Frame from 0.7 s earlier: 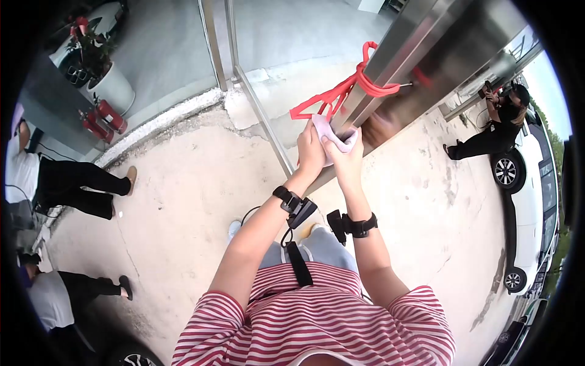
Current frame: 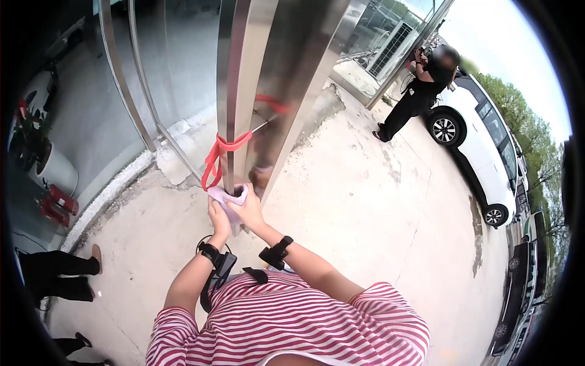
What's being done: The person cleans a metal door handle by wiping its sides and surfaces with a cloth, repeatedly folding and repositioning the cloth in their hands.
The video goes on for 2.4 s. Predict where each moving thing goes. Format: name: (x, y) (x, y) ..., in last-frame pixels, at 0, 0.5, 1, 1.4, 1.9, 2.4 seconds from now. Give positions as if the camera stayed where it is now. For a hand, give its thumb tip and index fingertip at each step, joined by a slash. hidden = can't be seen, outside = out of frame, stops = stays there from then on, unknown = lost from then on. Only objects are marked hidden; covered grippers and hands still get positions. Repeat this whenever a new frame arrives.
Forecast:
light purple cloth: (227, 199) (221, 195) (227, 119) (221, 117) (246, 16) (238, 99)
left hand: (215, 198)/(219, 188) (219, 205)/(192, 186) (201, 101)/(172, 92) (200, 107)/(178, 109) (221, 21)/(229, 1) (214, 115)/(216, 86)
right hand: (227, 200)/(240, 186) (220, 195)/(250, 132) (257, 107)/(280, 70) (229, 123)/(261, 90) (213, 25)/outside (213, 114)/(268, 61)

